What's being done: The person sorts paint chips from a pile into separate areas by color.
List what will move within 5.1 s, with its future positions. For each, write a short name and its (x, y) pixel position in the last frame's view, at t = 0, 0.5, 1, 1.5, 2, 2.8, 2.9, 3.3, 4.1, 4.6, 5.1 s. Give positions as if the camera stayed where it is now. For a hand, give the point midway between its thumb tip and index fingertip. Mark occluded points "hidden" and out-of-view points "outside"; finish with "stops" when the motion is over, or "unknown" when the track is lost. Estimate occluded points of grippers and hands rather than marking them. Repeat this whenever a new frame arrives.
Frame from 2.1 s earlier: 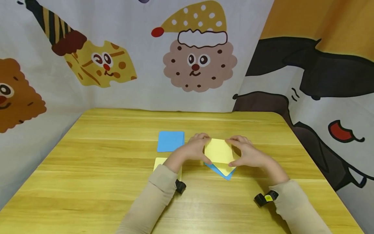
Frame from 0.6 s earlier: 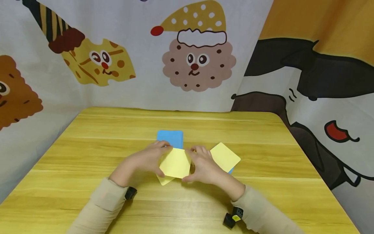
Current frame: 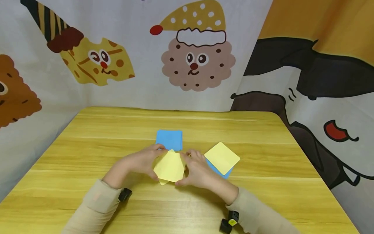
left hand: (164, 167) (161, 168) (161, 168) (161, 169) (162, 169) (162, 172) (162, 172) (161, 174) (168, 168) (186, 165) (208, 161)
right hand: (177, 169) (174, 170) (174, 171) (175, 172) (175, 171) (176, 173) (176, 174) (175, 175) (182, 167) (204, 161) (221, 156)

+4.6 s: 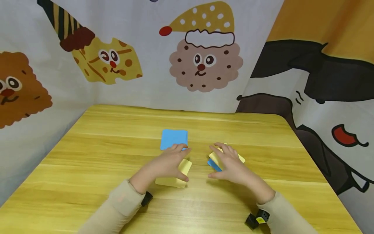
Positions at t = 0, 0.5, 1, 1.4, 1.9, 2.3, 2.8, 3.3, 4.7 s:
yellow square paint chip: (226, 156) (226, 156) (229, 159) (229, 159) (229, 160) (229, 160) (229, 158) (228, 159) (186, 162)
left hand: (191, 165) (213, 162) (222, 160) (222, 161) (224, 165) (223, 165) (223, 164) (222, 161) (179, 163)
right hand: (210, 161) (227, 157) (234, 159) (233, 159) (231, 159) (231, 160) (232, 159) (231, 159) (191, 163)

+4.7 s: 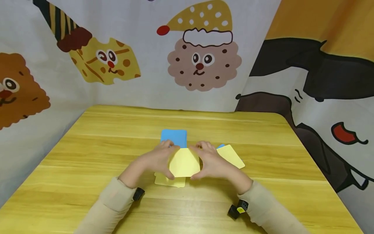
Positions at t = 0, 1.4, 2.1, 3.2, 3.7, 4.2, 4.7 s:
yellow square paint chip: (185, 162) (171, 171) (172, 166) stops
yellow square paint chip: (230, 158) (230, 158) (230, 158) (228, 161) (228, 161) (227, 163) (225, 165)
left hand: (178, 163) (165, 171) (183, 165) (220, 164) (221, 163) (219, 166) (219, 167)
right hand: (190, 163) (178, 171) (204, 164) (232, 160) (232, 160) (231, 159) (230, 163)

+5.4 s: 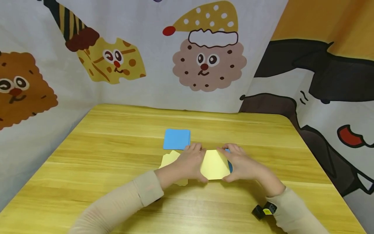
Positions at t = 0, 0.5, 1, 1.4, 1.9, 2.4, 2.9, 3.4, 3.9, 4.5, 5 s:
yellow square paint chip: (214, 164) (189, 166) (179, 167) (179, 168) (176, 166) stops
blue square paint chip: (230, 164) (230, 164) (230, 164) (230, 164) (230, 164) (230, 164) (227, 162) (230, 162) (230, 163) (223, 156) (206, 151)
left hand: (208, 166) (184, 168) (172, 169) (172, 170) (182, 167) (201, 167) (222, 166) (224, 167) (224, 166) (217, 161) (201, 154)
right hand: (221, 164) (196, 166) (185, 169) (185, 170) (197, 168) (220, 163) (231, 161) (233, 161) (231, 162) (226, 157) unknown

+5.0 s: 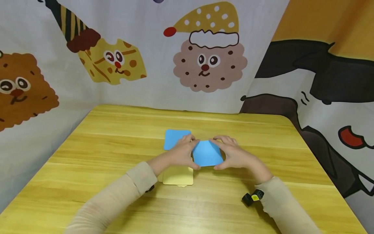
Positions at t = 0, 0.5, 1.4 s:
blue square paint chip: (207, 153) (189, 145) (178, 139)
left hand: (201, 155) (183, 145) (172, 139)

